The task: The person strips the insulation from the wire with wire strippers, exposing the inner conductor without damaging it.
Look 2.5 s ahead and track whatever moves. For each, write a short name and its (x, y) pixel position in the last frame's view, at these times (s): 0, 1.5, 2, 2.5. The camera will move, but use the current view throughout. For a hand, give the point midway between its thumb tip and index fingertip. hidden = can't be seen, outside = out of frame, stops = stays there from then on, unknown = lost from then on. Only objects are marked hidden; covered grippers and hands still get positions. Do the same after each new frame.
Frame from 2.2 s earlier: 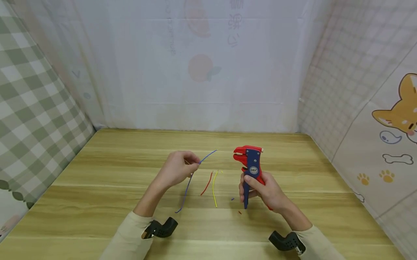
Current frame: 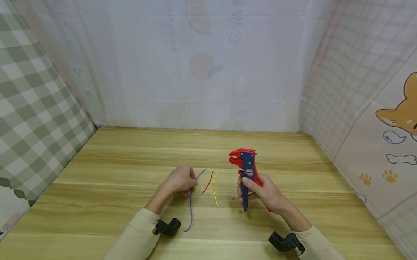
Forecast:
red and blue wire stripper: (249, 171) (265, 176) (261, 185) (258, 186)
left hand: (197, 185) (199, 173) stops
right hand: (245, 183) (263, 173) (266, 184) (263, 187)

